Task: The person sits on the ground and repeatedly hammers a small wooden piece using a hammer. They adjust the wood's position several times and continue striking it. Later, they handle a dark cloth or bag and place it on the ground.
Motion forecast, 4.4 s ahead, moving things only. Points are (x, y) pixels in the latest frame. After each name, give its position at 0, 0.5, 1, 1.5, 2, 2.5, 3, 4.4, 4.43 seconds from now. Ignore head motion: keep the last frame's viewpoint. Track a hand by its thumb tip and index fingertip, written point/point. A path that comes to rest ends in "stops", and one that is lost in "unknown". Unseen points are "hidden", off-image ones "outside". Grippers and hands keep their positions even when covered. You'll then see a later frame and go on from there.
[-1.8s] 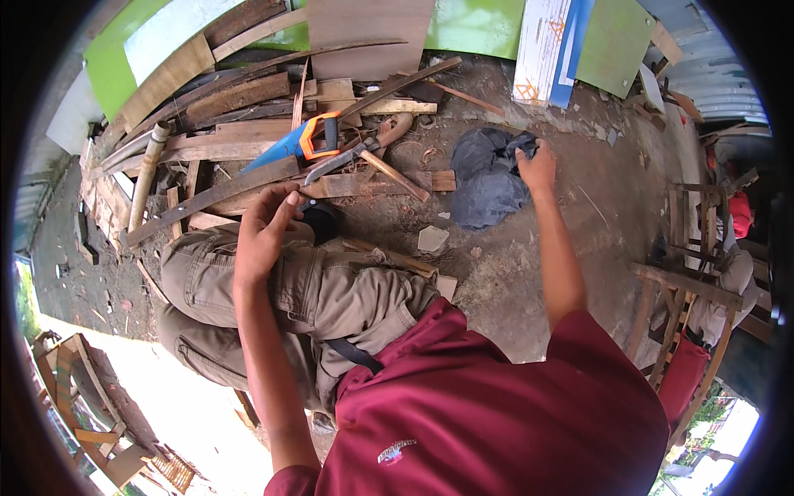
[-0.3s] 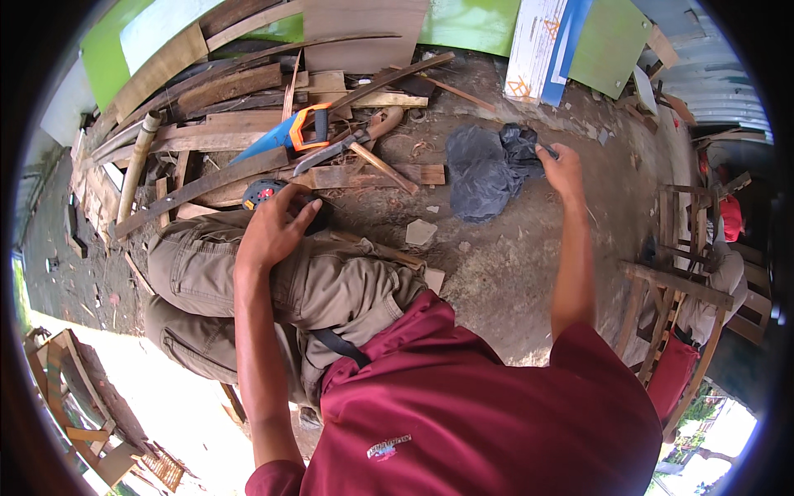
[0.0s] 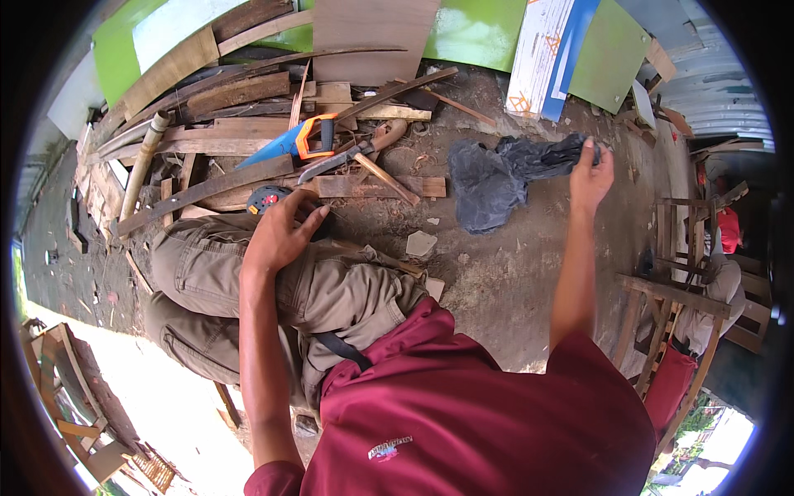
small black plastic bag: (547, 156) (524, 122) (338, 223) (301, 236) (313, 224) (336, 215) (422, 159) (409, 169) (411, 168)
left hand: (325, 209)/(315, 197) (351, 164)/(331, 150) (325, 225)/(308, 168) (270, 269)/(231, 190) (303, 263)/(283, 172) (317, 227)/(300, 166) (392, 168)/(388, 137) (376, 169)/(364, 159) (377, 169)/(364, 159)
right hand: (582, 139)/(581, 143) (591, 112)/(585, 108) (429, 211)/(433, 201) (356, 241)/(349, 221) (330, 249)/(316, 228) (328, 221)/(313, 211) (407, 160)/(408, 153) (426, 154)/(424, 159) (427, 153)/(425, 159)

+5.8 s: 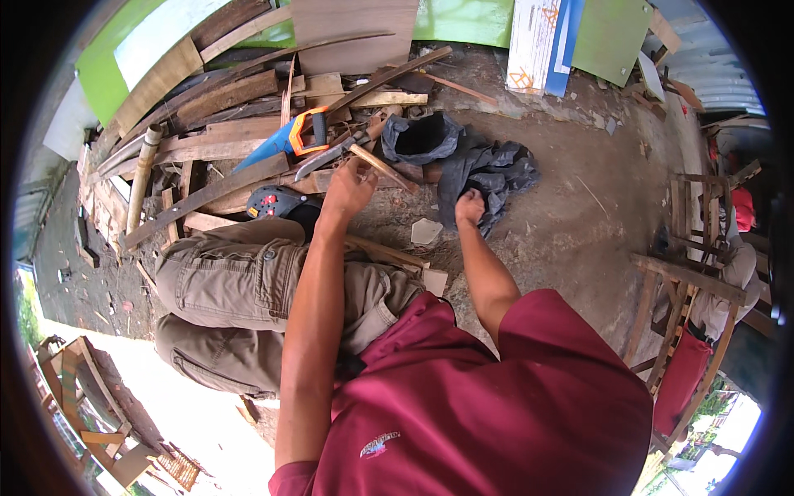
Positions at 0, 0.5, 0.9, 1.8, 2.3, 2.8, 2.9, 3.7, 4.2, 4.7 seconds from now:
small metal nail: hidden hidden hidden (459, 166) (379, 150) hidden hidden hidden hidden hidden
left hand: (375, 174)/(366, 165) (379, 182)/(370, 173) (387, 186)/(379, 174) (404, 172)/(395, 161) (380, 149)/(377, 156) (383, 168)/(372, 166) (384, 172)/(373, 168) (381, 182)/(370, 175) stops
right hand: (463, 193)/(471, 191) (458, 196)/(460, 200) (483, 177)/(481, 181) (470, 168)/(464, 171) (392, 149)/(383, 156) (484, 188)/(490, 190) (489, 176)/(500, 169) (477, 151)/(480, 137) (445, 155)/(462, 142) (432, 166)/(447, 161)

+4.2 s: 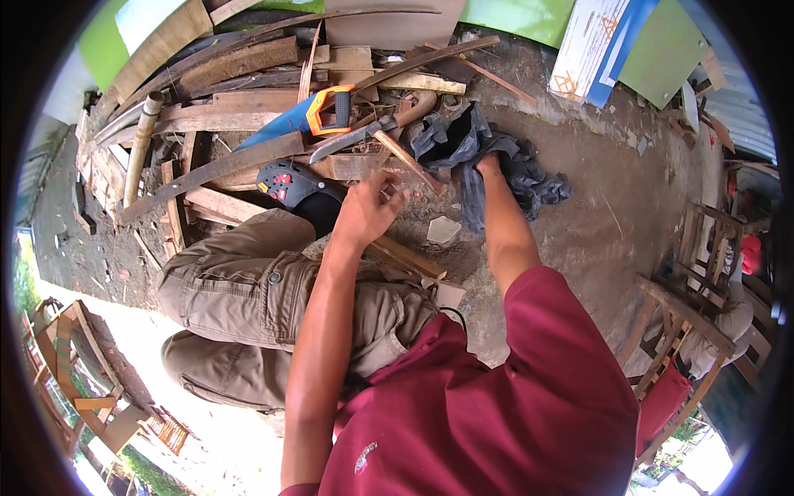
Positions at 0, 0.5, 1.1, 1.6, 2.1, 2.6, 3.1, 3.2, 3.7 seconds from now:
large dark grey plastic bag: (515, 180) (517, 187) (506, 184) (517, 178) (515, 159) stops
small crumpled dark plastic bag: hidden hidden hidden hidden (571, 142) (626, 162) (509, 212) (496, 213) (489, 217)
left hand: (406, 193)/(393, 181) (403, 190)/(391, 180) (407, 190)/(397, 174) (407, 191)/(395, 176) (414, 189)/(400, 174) (414, 186)/(402, 170) (424, 193)/(411, 178) (422, 197)/(409, 183) (419, 203)/(406, 190)
right hand: (469, 147)/(488, 135) (453, 154)/(469, 151) (516, 154)/(518, 144) (545, 137)/(551, 142) (576, 137)/(577, 139) (638, 159)/(634, 161) (515, 193)/(512, 198) (498, 197)/(495, 204) (467, 221)/(470, 218)

